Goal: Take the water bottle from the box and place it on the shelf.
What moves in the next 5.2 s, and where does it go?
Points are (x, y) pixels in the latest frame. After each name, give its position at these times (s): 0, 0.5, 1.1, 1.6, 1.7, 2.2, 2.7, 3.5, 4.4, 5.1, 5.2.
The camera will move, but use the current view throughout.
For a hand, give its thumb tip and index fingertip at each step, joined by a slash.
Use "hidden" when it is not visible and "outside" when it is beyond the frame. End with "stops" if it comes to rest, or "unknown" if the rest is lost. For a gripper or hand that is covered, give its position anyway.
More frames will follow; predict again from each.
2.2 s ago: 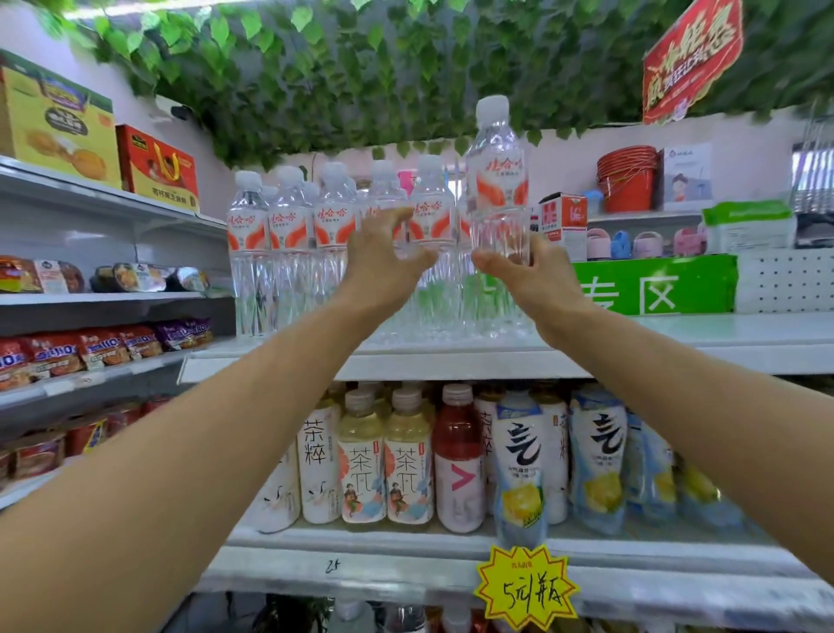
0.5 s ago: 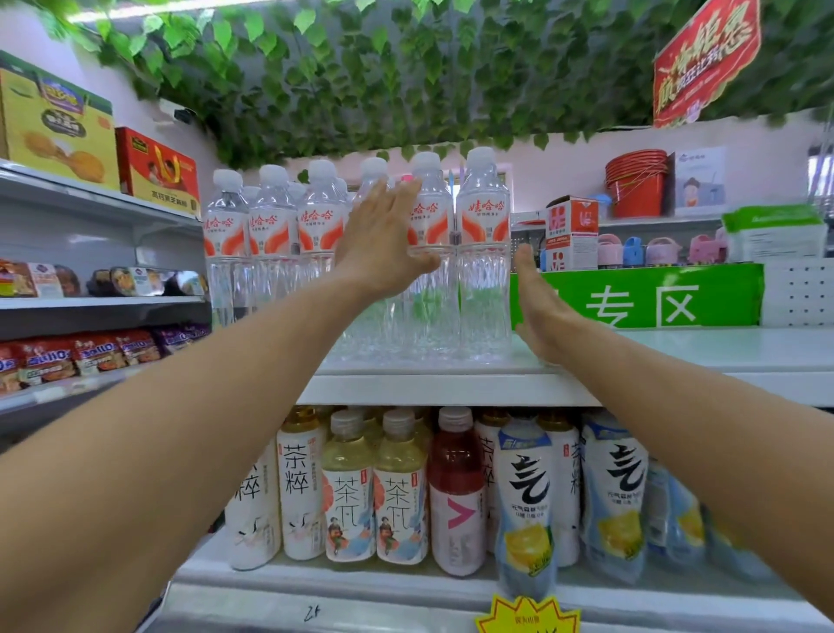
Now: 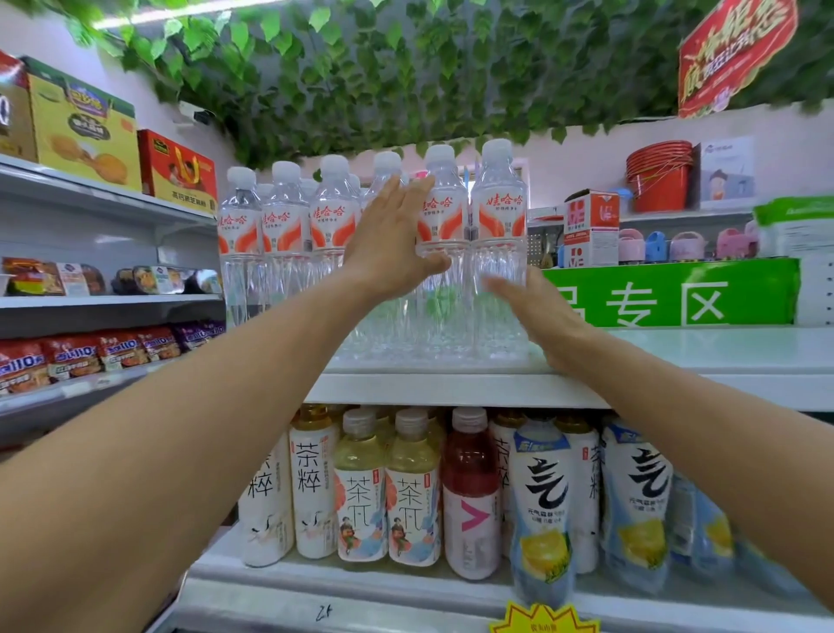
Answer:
left hand: (452, 255)/(426, 171) (455, 257)/(426, 171) (463, 318)/(393, 237) (461, 317)/(388, 241) (459, 317)/(386, 244) (440, 362)/(396, 301) outside outside outside outside outside
right hand: (483, 267)/(497, 255) (473, 306)/(516, 273) (552, 217)/(540, 247) (500, 232)/(497, 244) (476, 299)/(497, 266) (492, 342)/(513, 287) outside outside outside outside outside

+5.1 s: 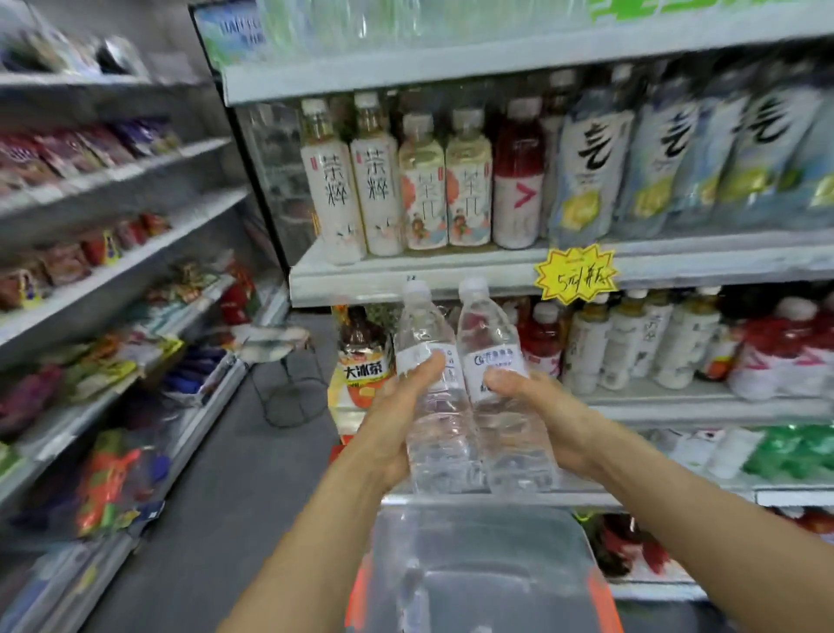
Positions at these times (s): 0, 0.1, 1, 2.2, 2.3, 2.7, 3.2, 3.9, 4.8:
clear water bottle with white label: (503, 388) (515, 356) outside outside outside outside outside outside hidden
clear water bottle with white label: (434, 389) (442, 363) outside outside outside outside outside outside outside
left hand: (453, 359)/(451, 366) (460, 329)/(460, 337) outside outside outside outside outside outside outside
right hand: (476, 387)/(467, 374) (485, 361)/(477, 345) outside outside outside outside outside outside outside

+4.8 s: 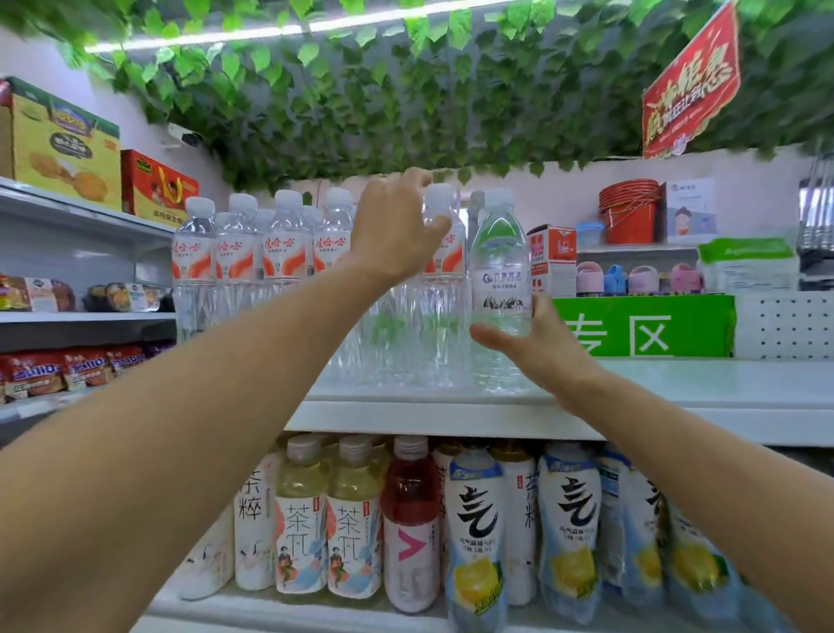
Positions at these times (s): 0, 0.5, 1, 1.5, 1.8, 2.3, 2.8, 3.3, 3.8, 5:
left hand: (450, 208)/(427, 175) (472, 239)/(424, 180) (461, 231)/(428, 181) (460, 232)/(425, 176) (459, 276)/(436, 217) (322, 593)/(328, 568) outside outside outside unknown
right hand: (464, 320)/(508, 293) (480, 332)/(513, 318) (476, 332)/(515, 315) (470, 334)/(512, 316) (494, 332)/(539, 301) (368, 583)/(375, 551) outside outside outside unknown

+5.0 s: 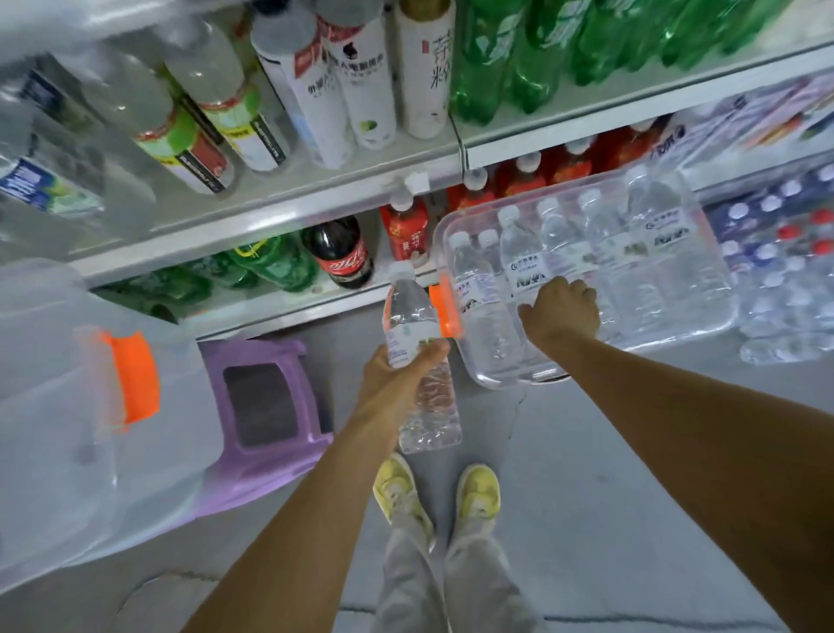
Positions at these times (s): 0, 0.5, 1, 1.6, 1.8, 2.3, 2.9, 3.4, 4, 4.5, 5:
clear water bottle with white label: (420, 358) (421, 339) (363, 307) hidden hidden hidden hidden hidden hidden hidden hidden
left hand: (446, 345)/(429, 346) (448, 329)/(429, 327) (406, 277)/(382, 271) unknown
right hand: (528, 304)/(559, 293) (510, 318)/(559, 285) (505, 306)/(515, 280) unknown

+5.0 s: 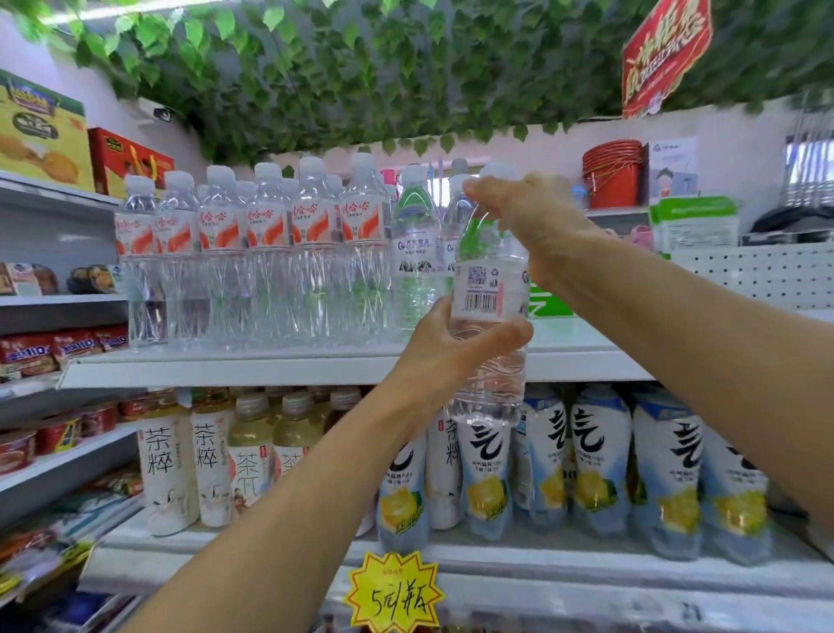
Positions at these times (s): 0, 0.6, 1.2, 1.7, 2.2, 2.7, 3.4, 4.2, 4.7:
clear water bottle with white label: (491, 290) (485, 242) (477, 250) (475, 251) (472, 253) (470, 245) stops
left hand: (535, 326)/(501, 303) (452, 260)/(448, 259) (438, 315)/(399, 261) (437, 316)/(397, 264) (439, 319)/(399, 267) (466, 448)/(455, 409) outside outside outside
right hand: (462, 180)/(485, 188) (476, 127)/(471, 161) (446, 184)/(480, 182) (454, 294)/(492, 269) (452, 296)/(488, 272) (544, 405)/(538, 383) outside outside outside

